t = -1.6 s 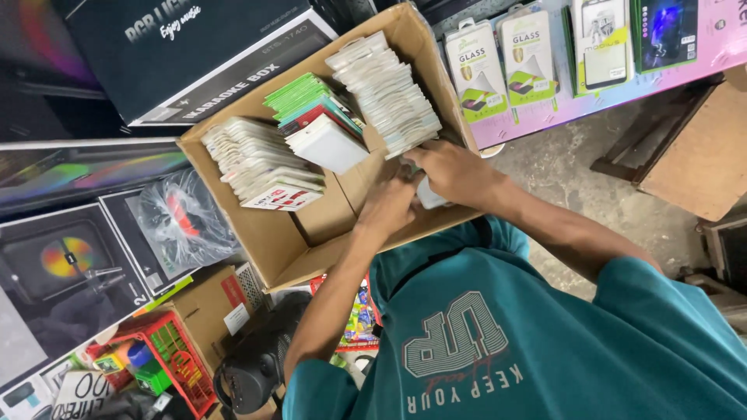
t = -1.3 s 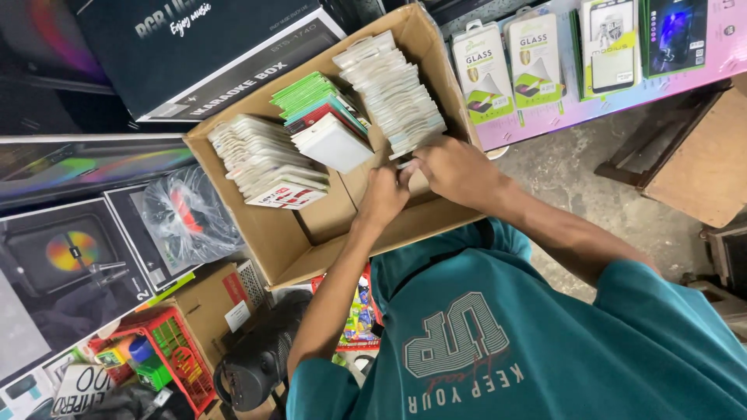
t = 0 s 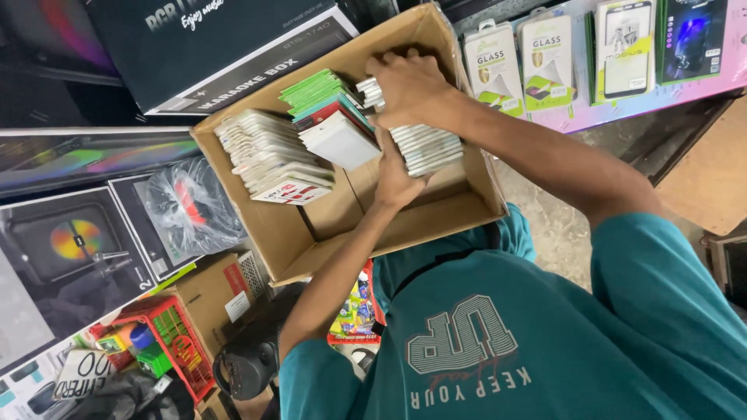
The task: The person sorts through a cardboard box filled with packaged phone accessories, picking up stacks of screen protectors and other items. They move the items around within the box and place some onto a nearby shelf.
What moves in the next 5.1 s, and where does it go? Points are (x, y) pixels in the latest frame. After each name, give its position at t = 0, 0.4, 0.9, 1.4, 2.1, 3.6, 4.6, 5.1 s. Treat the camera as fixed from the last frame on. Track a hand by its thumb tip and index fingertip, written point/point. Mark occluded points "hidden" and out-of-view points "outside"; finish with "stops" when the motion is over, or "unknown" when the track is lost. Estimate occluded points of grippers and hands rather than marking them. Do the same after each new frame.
long stack of clear and green screen protector packets: (420, 131) (418, 125) (415, 120) (390, 102) stops
white and green tempered glass pack: (494, 70) (494, 70) (494, 70) (494, 70) (494, 70) (498, 57) (538, 72) (392, 171)
bunch of plain white plastic cases: hidden hidden hidden hidden hidden hidden (509, 85) (358, 180)
left hand: (436, 166)/(387, 121) (440, 163)/(380, 112) (442, 162)/(380, 115) (410, 173)/(370, 125) (295, 177)/(222, 171) (505, 201)/(510, 174) (468, 180)/(463, 134) (362, 199)/(384, 175)
right hand: (376, 128)/(372, 72) (381, 113)/(379, 76) (382, 102)/(383, 59) (403, 86)/(393, 46) (298, 223)/(283, 189) (474, 90)/(535, 34) (502, 118)/(552, 40) (388, 182)/(409, 120)

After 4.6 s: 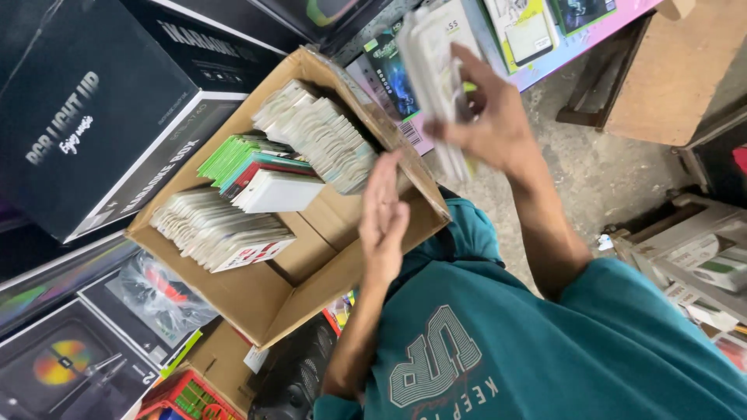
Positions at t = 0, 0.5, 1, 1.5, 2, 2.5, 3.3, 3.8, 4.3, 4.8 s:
white and green tempered glass pack: (449, 82) (351, 202) (316, 232) (281, 263) (288, 271) (283, 267) (275, 265) (267, 278) (235, 282) (260, 268)
bunch of plain white plastic cases: (427, 99) (318, 220) (264, 272) (239, 297) (244, 295) (216, 320) (187, 378) (183, 391) (184, 395) (179, 386)
left hand: (413, 202)/(396, 160) (326, 237)/(343, 206) (275, 282)/(287, 253) (226, 308)/(249, 281) (223, 316)/(262, 280) (212, 335)/(220, 291) (168, 408)/(191, 338) (158, 418)/(181, 346) (173, 414)/(178, 355) (210, 406)/(157, 359)
right hand: (429, 133)/(455, 47) (340, 222)/(343, 157) (284, 240)/(293, 218) (247, 273)/(247, 245) (255, 269)/(255, 248) (251, 270)/(244, 240) (255, 278)/(235, 249) (246, 285)/(228, 272) (218, 297)/(194, 292) (234, 278)/(219, 270)

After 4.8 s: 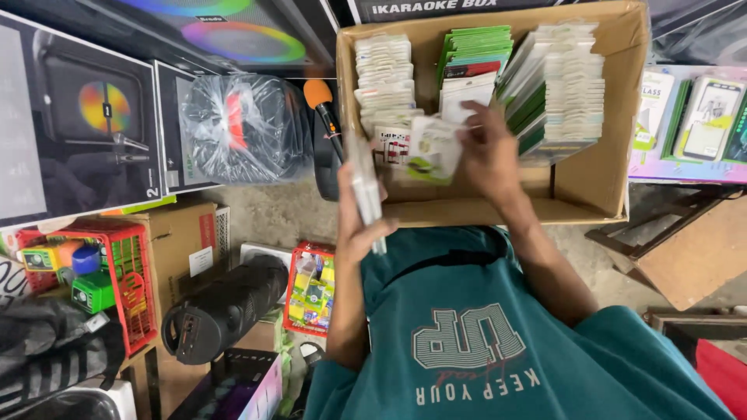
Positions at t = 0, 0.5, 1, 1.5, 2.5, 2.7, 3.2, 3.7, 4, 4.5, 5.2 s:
white and green tempered glass pack: (433, 150) (548, 125) (440, 129) (433, 153) (440, 163) (444, 157) (446, 164) (437, 154) (436, 154) (460, 152) (512, 123)
bunch of plain white plastic cases: (364, 189) (448, 163) (446, 185) (442, 193) (442, 196) (444, 195) (444, 194) (445, 195) (441, 194) (419, 166) (425, 137)
white and green tempered glass pack: hidden hidden hidden hidden (400, 128) (400, 128) (400, 128) (399, 126) (399, 126) (411, 115) (466, 112)
left hand: (387, 227)/(356, 150) (455, 201)/(417, 140) (449, 223)/(416, 162) (440, 232)/(414, 172) (438, 233)/(415, 175) (437, 232)/(415, 175) (437, 230)/(416, 170) (437, 233)/(418, 169) (430, 231)/(422, 168) (425, 212)/(413, 148) (414, 176)/(449, 125)
right hand: (463, 132)/(465, 113) (596, 125)/(598, 116) (461, 119)/(444, 91) (452, 146)/(416, 133) (452, 158)/(409, 155) (454, 145)/(415, 133) (452, 163)/(409, 153) (453, 161)/(420, 112) (447, 157)/(413, 123) (458, 131)/(429, 105) (546, 59)/(532, 32)

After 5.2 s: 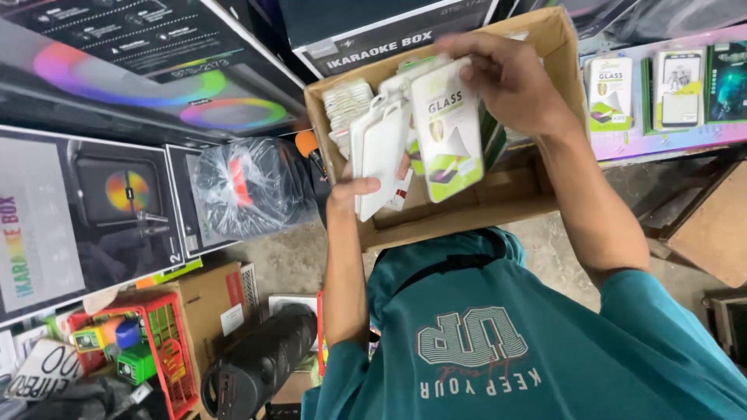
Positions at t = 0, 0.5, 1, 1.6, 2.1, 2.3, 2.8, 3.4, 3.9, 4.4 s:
white and green tempered glass pack: (448, 131) (455, 149) (385, 170) (375, 193) (361, 176) (362, 179) hidden hidden hidden hidden
bunch of plain white plastic cases: (378, 156) (361, 190) (314, 210) (305, 235) (311, 226) (316, 215) (365, 198) (358, 196) (395, 177) (491, 147)
white and green tempered glass pack: (409, 128) (406, 163) (377, 167) hidden hidden hidden hidden hidden hidden hidden
left hand: (373, 191)/(399, 143) (345, 221)/(385, 155) (319, 244)/(340, 170) (304, 254)/(313, 190) (305, 242)/(319, 187) (297, 217)/(322, 184) (356, 205)/(361, 190) (330, 189)/(366, 155) (373, 181)/(385, 175) (330, 188)/(370, 153)
right hand: (464, 73)/(443, 54) (468, 94)/(470, 60) (406, 147)/(406, 132) (389, 185)/(388, 165) (372, 161)/(373, 143) (370, 168)/(375, 138) (384, 192)/(382, 167) (458, 127)/(420, 132) (417, 174)/(419, 157) (484, 124)/(450, 135)

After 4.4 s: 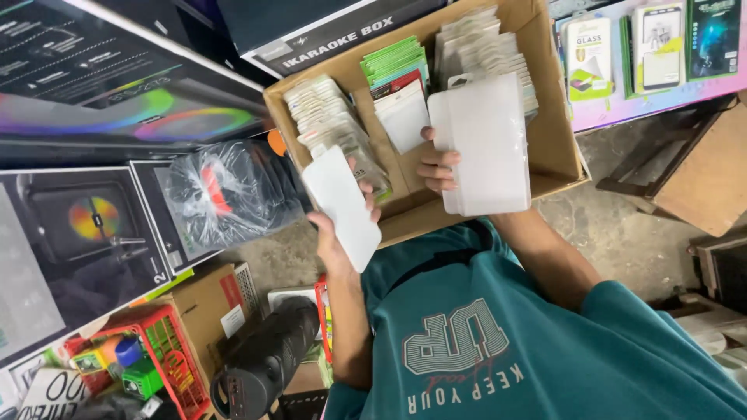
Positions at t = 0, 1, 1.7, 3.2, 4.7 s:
bunch of plain white plastic cases: (481, 146) (388, 173) (380, 182) (373, 194) (322, 196)
left hand: (311, 211)/(351, 164) (350, 182)/(342, 160) (343, 200)/(326, 182) (337, 219)/(324, 186) (347, 208)/(345, 186)
right hand: (471, 120)/(435, 136) (395, 180)/(397, 150) (380, 198)/(380, 163) (388, 223)/(368, 213) (658, 61)/(667, 61)

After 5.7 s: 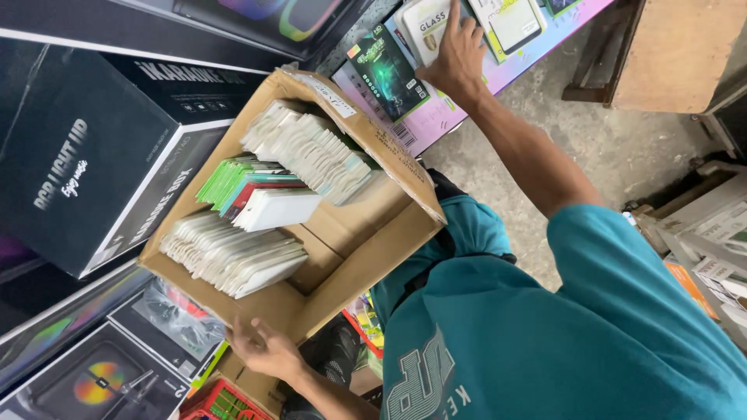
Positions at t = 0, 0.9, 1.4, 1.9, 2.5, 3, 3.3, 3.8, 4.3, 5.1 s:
white and green tempered glass pack: (432, 30) (363, 220) (360, 207) (350, 226) (328, 274) (274, 342) (254, 364) (225, 371) (220, 384) (241, 369)
bunch of grey Super Glass and blue-white glass packs: hidden (325, 234) (314, 263) (299, 267) (275, 286) (235, 349) (222, 369) outside (156, 419) (147, 368)
left hand: (254, 319)/(237, 317) (340, 256)/(351, 229) (303, 294)/(308, 263) (323, 307)/(302, 269) (306, 320)/(291, 285) (268, 375)/(256, 340) (251, 391)/(232, 363) outside outside/(162, 413) (164, 387)/(156, 364)
right hand: (422, 76)/outside (361, 215)/(365, 168) (355, 192)/(352, 152) (347, 213)/(343, 180) (322, 281)/(325, 226) (264, 351)/(263, 304) (245, 355)/(243, 324) (227, 368)/(223, 359) (227, 379)/(211, 383) (246, 362)/(233, 368)

